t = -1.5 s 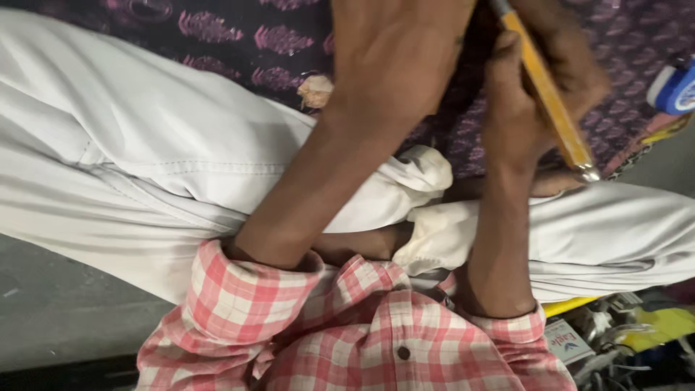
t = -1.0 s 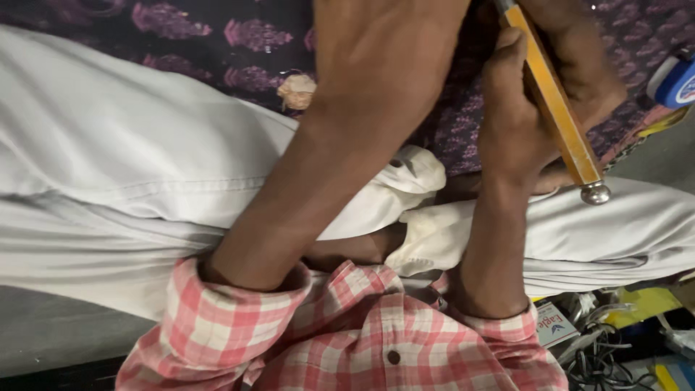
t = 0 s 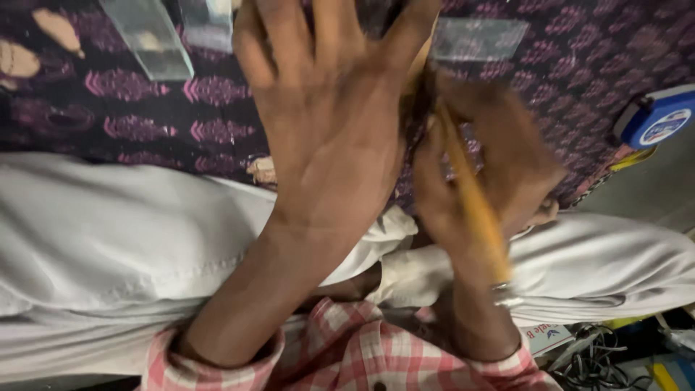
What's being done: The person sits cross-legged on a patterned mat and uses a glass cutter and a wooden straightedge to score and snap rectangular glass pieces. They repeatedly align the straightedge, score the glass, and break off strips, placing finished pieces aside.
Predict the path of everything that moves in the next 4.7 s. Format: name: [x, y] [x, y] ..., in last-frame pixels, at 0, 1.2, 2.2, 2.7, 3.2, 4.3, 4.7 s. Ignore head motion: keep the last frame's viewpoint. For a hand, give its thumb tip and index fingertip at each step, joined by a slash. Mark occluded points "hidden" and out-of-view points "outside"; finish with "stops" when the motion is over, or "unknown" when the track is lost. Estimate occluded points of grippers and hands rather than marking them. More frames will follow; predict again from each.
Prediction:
yellow-handled glass cutter: [467, 185] [454, 193] [452, 178] [475, 178] [472, 175] [476, 178] [480, 180]
wooden straightedge: [419, 56] [421, 63] [451, 59] [455, 79] [452, 86] [447, 95] [454, 90]
left hand: [379, 49]/outside [389, 77]/outside [381, 97]/outside [369, 93]/[413, 26] [414, 103]/[421, 47] [371, 69]/[362, 76] [416, 112]/[423, 75]
right hand: [436, 105]/[444, 82] [437, 108]/[449, 93] [414, 144]/[456, 139] [434, 128]/[462, 140] [426, 121]/[457, 139] [430, 128]/[462, 143] [436, 119]/[467, 145]

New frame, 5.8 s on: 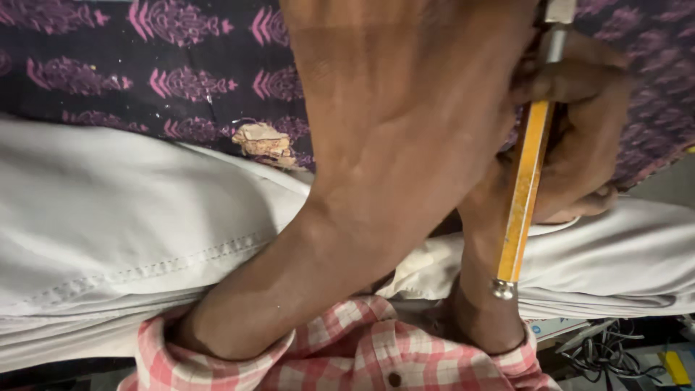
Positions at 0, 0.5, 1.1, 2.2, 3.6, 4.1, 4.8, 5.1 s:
yellow-handled glass cutter: [533, 150] [597, 149] [693, 103] [674, 220] [575, 153] [584, 149] [579, 144] [578, 146]
wooden straightedge: hidden [514, 34] hidden [600, 40] [591, 32] [586, 29] [584, 13] [588, 13]
left hand: [465, 66]/[484, 29] [444, 60]/outside [458, 89]/outside [544, 102]/outside [540, 57]/outside [520, 61]/outside [521, 53]/outside [525, 51]/outside
right hand: [465, 101]/[522, 90] [557, 69]/[596, 34] [588, 42]/[595, 30] [651, 137]/[663, 106] [545, 69]/[590, 96] [545, 70]/[602, 82] [542, 66]/[595, 82] [543, 67]/[597, 79]

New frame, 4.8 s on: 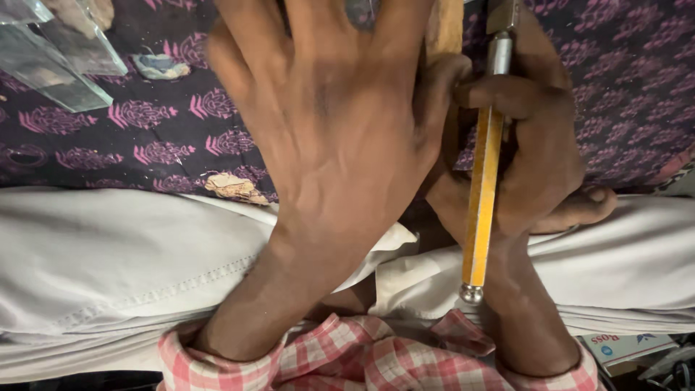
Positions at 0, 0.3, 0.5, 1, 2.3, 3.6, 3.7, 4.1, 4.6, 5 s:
yellow-handled glass cutter: [488, 150] [489, 152] [495, 151] [596, 160] [551, 200] [519, 171] [521, 171] [521, 166] outside [671, 151]
wooden straightedge: [446, 38] [451, 37] [459, 34] [450, 52] [538, 46] [505, 53] [507, 54] [508, 55] [528, 74] [521, 74]
left hand: [411, 81]/outside [414, 78]/outside [419, 76]/outside [427, 73]/outside [491, 116]/outside [487, 101]/outside [493, 99]/outside stops
right hand: [438, 86]/[481, 93] [440, 86]/[483, 90] [448, 93]/[488, 94] [513, 58]/[548, 13] [492, 177]/[556, 154] [468, 160]/[524, 139] [470, 162]/[528, 140] [474, 154]/[529, 133] [633, 130]/[664, 105] [574, 82]/[603, 51]

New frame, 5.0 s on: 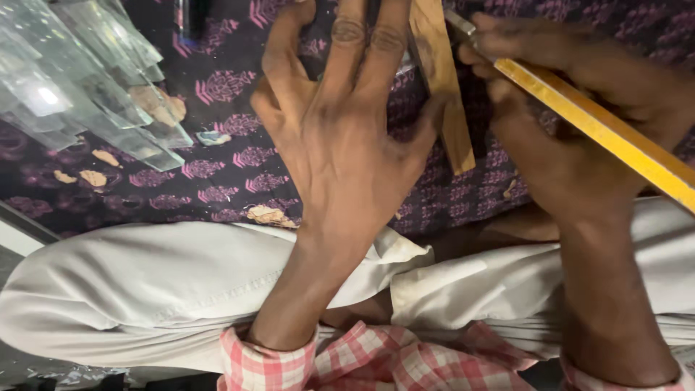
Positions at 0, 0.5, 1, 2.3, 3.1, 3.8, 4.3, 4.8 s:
yellow-handled glass cutter: [581, 114] [574, 111] [616, 200] [580, 92] [509, 163] [502, 165] [506, 168] [496, 175]
wooden straightedge: [441, 74] [442, 70] [449, 61] [384, 279] stops
clear glass strip: [406, 61] [406, 61] [406, 61] [427, 80] [432, 77] [444, 101] [448, 105] [420, 111]
left hand: [436, 95]/outside [426, 86]/outside [433, 99]/outside [390, 128]/[366, 88] [372, 110]/[388, 75] [384, 139]/[367, 52] [383, 142]/[367, 58] [381, 142]/[372, 66]
right hand: [483, 72]/[501, 43] [466, 71]/[475, 70] [529, 127]/[540, 122] [586, 135]/[557, 135] [513, 198]/[498, 176] [501, 215]/[479, 179] [505, 219]/[482, 180] [501, 225]/[479, 184]

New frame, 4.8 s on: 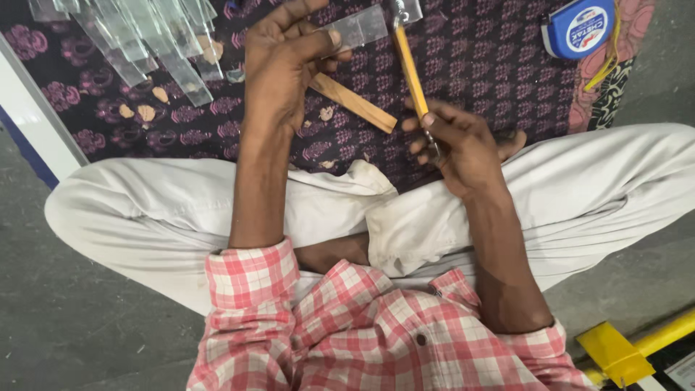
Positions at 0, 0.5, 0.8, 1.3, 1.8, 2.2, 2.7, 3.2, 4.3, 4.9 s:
yellow-handled glass cutter: [416, 87] [414, 92] [402, 91] [400, 94] [400, 94] [401, 99] [395, 96] [394, 99] [416, 90] [404, 92]
clear glass strip: [354, 29] [359, 32] [366, 29] [366, 34] [352, 43] [364, 32] [365, 38] [355, 40] hidden hidden
left hand: [331, 35]/outside [338, 37]/[325, 4] [341, 36]/[330, 4] [342, 41]/[332, 6] [342, 41]/[332, 11] [345, 33]/[344, 23] [351, 35]/[338, 16] [345, 36]/[335, 23] [310, 4]/[296, 16] [318, 17]/[305, 23]
right hand: [427, 120]/[411, 104] [425, 122]/[412, 112] [418, 124]/[401, 111] [416, 127]/[400, 112] [418, 128]/[403, 115] [415, 127]/[402, 115] [413, 129]/[399, 113] [411, 135]/[395, 119] [426, 121]/[413, 108] [416, 125]/[406, 111]

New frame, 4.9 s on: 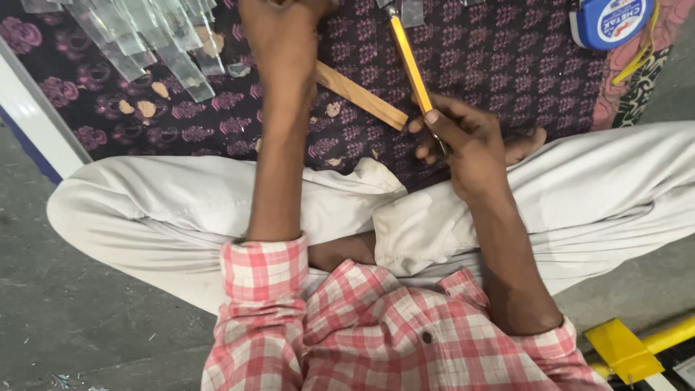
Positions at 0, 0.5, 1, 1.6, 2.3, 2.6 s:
yellow-handled glass cutter: [417, 78] [418, 80] [412, 87] [414, 89] [410, 90] [438, 69]
clear glass strip: hidden [377, 23] [372, 30] [376, 33] [371, 35] outside
left hand: outside/[312, 6] [361, 25]/[345, 36] [358, 34]/[343, 46] [356, 35]/[341, 48] [353, 36]/[338, 45] [342, 1]/[322, 15]
right hand: [430, 113]/[419, 98] [430, 115]/[419, 93] [427, 117]/[415, 97] [427, 118]/[413, 100] [428, 119]/[411, 106] [455, 102]/[436, 90]

